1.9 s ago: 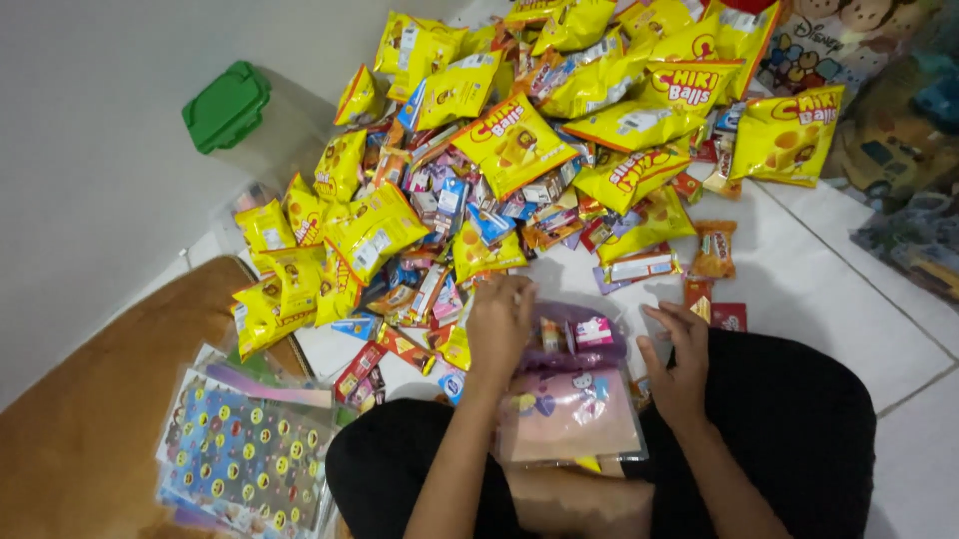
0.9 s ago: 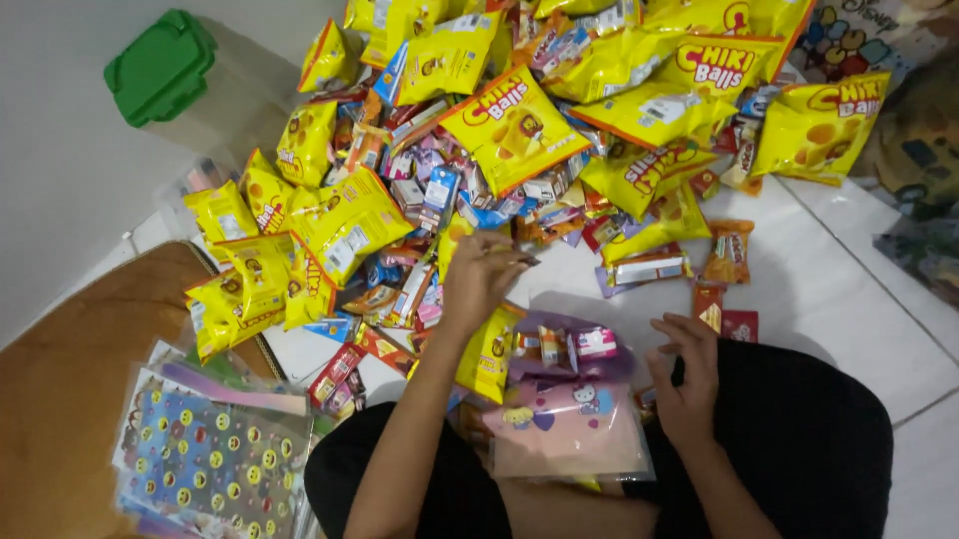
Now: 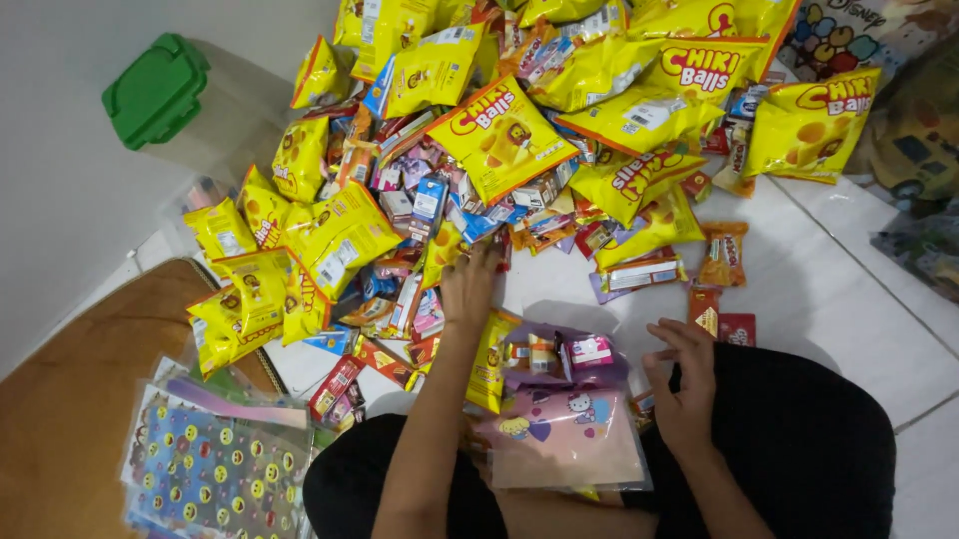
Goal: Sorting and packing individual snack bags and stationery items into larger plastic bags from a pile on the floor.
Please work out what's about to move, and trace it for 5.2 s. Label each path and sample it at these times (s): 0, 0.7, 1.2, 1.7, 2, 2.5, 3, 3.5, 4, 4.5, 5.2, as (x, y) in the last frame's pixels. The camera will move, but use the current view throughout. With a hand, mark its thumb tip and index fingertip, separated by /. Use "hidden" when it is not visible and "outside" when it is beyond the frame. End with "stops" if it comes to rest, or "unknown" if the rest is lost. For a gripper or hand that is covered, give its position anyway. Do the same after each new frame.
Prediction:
pink and purple cartoon plastic bag: (565, 416) (565, 416) (565, 416) (570, 427) (567, 434) (563, 427) (541, 414) outside outside (393, 317) (431, 261)
left hand: (478, 272)/(490, 252) (503, 281)/(489, 276) (511, 281)/(510, 278) (516, 352)/(518, 355) (507, 368)/(517, 365) (500, 371)/(498, 368) (466, 354)/(457, 353) (315, 479)/(325, 469) (329, 535)/(354, 521) (288, 374)/(318, 324) (494, 412)/(461, 351)
right hand: (648, 358)/(652, 329) (646, 357)/(651, 329) (645, 356)/(649, 329) (636, 358)/(631, 342) (643, 362)/(619, 351) (625, 365)/(618, 358) (614, 335)/(617, 337) (640, 374)/(653, 390) (583, 434)/(603, 351) (518, 445)/(512, 388) (526, 416)/(528, 360)

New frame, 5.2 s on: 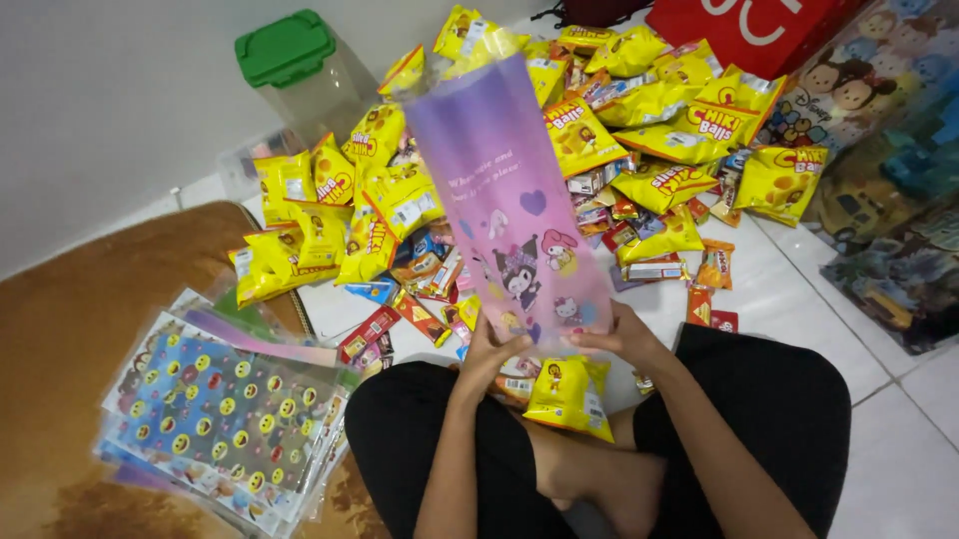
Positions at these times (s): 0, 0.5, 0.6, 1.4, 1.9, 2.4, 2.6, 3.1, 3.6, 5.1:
pink and purple cartoon plastic bag: (506, 210) (510, 204) (500, 210) (557, 226) (595, 251) (619, 302) (595, 294) (598, 309) (581, 306) (607, 313)
yellow Chiki Balls snack bag: (569, 395) (569, 395) (569, 395) (569, 395) (569, 395) (569, 395) (569, 395) (609, 427) (913, 234) (628, 324)
left hand: (536, 343)/(504, 301) (538, 349)/(522, 317) (536, 349)/(519, 318) (539, 332)/(530, 313) (557, 346)/(536, 312) (555, 343)/(546, 319) (538, 329)/(536, 325) (535, 331)/(518, 341) (531, 338)/(513, 346) (549, 351)/(533, 314)
right hand: (568, 344)/(567, 307) (574, 322)/(570, 290) (573, 323)/(567, 292) (589, 302)/(588, 295) (607, 314)/(601, 311) (613, 327)/(637, 327) (608, 366)/(635, 348) (623, 427)/(607, 404) (897, 290)/(928, 193) (705, 289)/(722, 233)

